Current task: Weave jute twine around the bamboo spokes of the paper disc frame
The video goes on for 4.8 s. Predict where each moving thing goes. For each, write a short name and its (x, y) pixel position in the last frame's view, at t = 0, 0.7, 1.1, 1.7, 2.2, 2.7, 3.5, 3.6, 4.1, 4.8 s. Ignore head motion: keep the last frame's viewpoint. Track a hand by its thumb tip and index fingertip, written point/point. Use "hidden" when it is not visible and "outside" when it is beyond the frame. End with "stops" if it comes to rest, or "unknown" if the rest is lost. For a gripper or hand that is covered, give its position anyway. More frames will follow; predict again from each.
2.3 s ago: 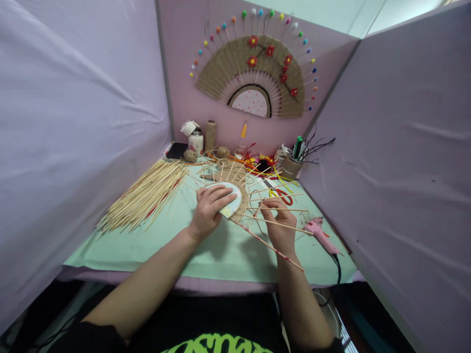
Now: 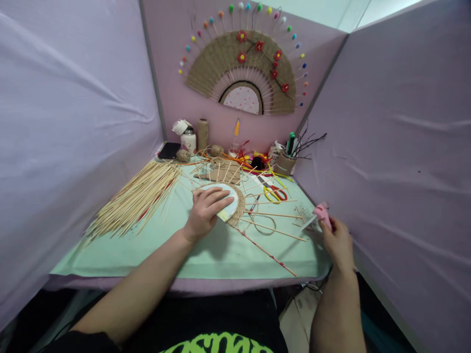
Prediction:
pink hot glue gun: (322, 215) (314, 208) (297, 208) (296, 206) (293, 206) (292, 205) (290, 206) (290, 206) stops
left hand: (217, 205)/(234, 199) (225, 208)/(240, 206) stops
right hand: (320, 219)/(320, 216) (318, 214)/(304, 219) (304, 213)/(301, 224) (306, 210)/(295, 215) (302, 209)/(300, 219) (303, 210)/(301, 222) stops

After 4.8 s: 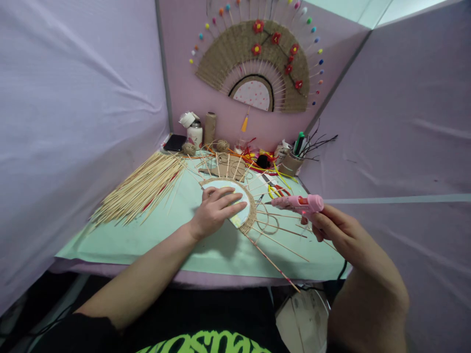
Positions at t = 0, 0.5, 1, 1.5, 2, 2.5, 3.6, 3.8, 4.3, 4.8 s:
paper disc frame with bamboo spokes: (238, 199) (238, 198) (235, 195) (238, 200) (239, 201) (239, 201) (240, 202) (239, 199) (219, 177) (195, 151)
strand of jute twine: (263, 220) (263, 220) (263, 220) (263, 220) (263, 214) (266, 212) (269, 212) (269, 209) (269, 205) (260, 182)
pink hot glue gun: (304, 206) (309, 209) (320, 219) (314, 225) stops
left hand: (233, 206)/(248, 204) (233, 206)/(247, 204) (225, 201)/(239, 194) (230, 208)/(243, 201) (232, 209)/(244, 202) (231, 209)/(245, 202) (234, 212)/(245, 203) (234, 213)/(243, 200) (218, 190)/(219, 176) (199, 159)/(193, 146)
right hand: (312, 213)/(310, 226) (317, 217)/(318, 231) (321, 223)/(319, 220) (304, 212)/(297, 203) (260, 201)/(258, 204) (267, 199)/(264, 202) (271, 199)/(270, 200) (272, 195)/(270, 197) (272, 177)/(270, 181) (264, 160)/(264, 164)

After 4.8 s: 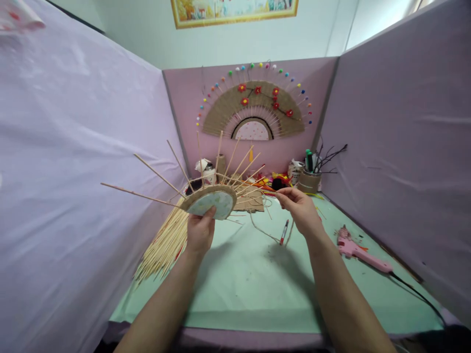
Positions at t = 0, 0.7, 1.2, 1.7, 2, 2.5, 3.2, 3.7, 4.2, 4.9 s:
paper disc frame with bamboo spokes: (212, 200) (205, 204) (205, 205) (208, 207) (212, 212) (208, 214) (214, 216) (230, 229) (238, 232) (238, 233)
strand of jute twine: (277, 216) (246, 137) (261, 171) (269, 206) (281, 197) (273, 208) (251, 224) (253, 225) (267, 226) (262, 223)
left hand: (216, 206)/(210, 195) (205, 208)/(201, 202) (206, 210)/(202, 203) (212, 212)/(205, 205) (215, 217)/(209, 209) (210, 220)/(203, 211) (217, 222)/(211, 215) (234, 243)/(228, 228) (240, 245)/(238, 231) (239, 244)/(239, 231)
right hand: (276, 194)/(277, 195) (252, 123)/(258, 126) (262, 164)/(264, 166) (270, 192)/(269, 191) (287, 182)/(286, 180) (274, 192)/(274, 191) (252, 223)/(248, 225) (256, 227)/(249, 228) (270, 216)/(271, 211) (264, 218)/(263, 212)

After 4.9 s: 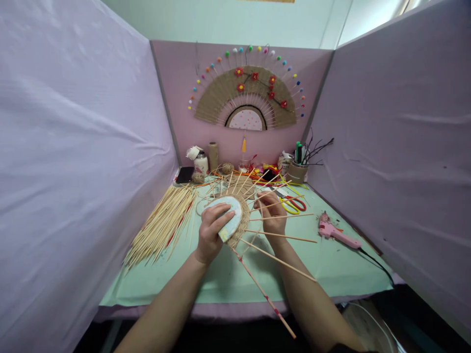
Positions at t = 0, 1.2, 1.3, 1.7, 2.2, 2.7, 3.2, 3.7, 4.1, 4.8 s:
paper disc frame with bamboo spokes: (234, 216) (221, 208) (224, 209) (224, 210) (223, 208) stops
strand of jute twine: (256, 207) (242, 210) (246, 212) (245, 209) (240, 210) (235, 214) stops
pink hot glue gun: (334, 232) (326, 227) (330, 227) (329, 229) (317, 204) (274, 215) (268, 215) stops
left hand: (234, 226)/(235, 213) (225, 221)/(218, 206) stops
right hand: (259, 202)/(257, 197) (329, 221)/(326, 216) (337, 228)/(337, 222) (334, 232)/(335, 226) (321, 210)/(311, 209) (275, 223)/(262, 217) (270, 223)/(259, 218) stops

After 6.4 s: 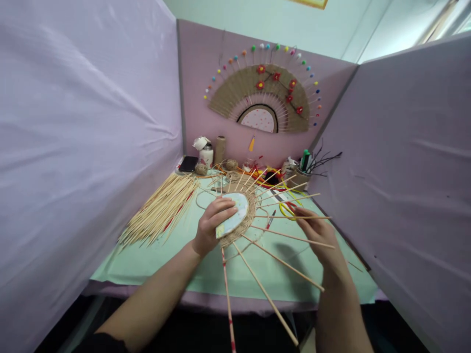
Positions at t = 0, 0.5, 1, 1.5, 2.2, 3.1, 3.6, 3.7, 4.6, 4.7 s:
paper disc frame with bamboo spokes: (238, 212) (240, 214) (242, 215) (242, 214) (243, 213) (246, 216) (246, 216) (245, 216) (242, 212) (242, 212)
pink hot glue gun: (319, 233) (329, 245) stops
left hand: (235, 226)/(239, 210) (238, 231)/(242, 212) (239, 229)/(244, 213) (240, 229)/(244, 212) (239, 224)/(246, 210) (237, 221)/(248, 214) (238, 222)/(248, 215) (238, 222)/(248, 214) (235, 219)/(244, 209) (235, 218)/(244, 210)
right hand: (297, 218)/(294, 208) (259, 199)/(264, 195) (263, 199)/(263, 203) (272, 199)/(273, 200) (269, 201)/(273, 200) (268, 210)/(270, 215) (269, 208)/(274, 214) (270, 206)/(272, 212) (262, 206)/(262, 209) (262, 206)/(262, 209)

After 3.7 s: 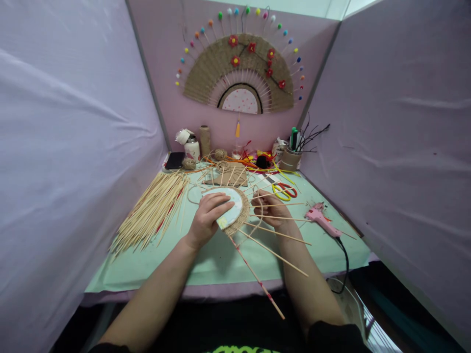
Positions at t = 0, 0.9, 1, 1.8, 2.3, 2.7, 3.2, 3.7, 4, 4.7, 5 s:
right hand: (258, 192)/(261, 197) (250, 193)/(251, 196) (251, 193)/(252, 196) (252, 193)/(252, 195) (251, 194)/(252, 194) (251, 194)/(251, 194) (251, 194)/(251, 195) (258, 189)/(261, 184) (254, 189)/(256, 183) (325, 214)/(330, 212) (316, 221)/(323, 215)

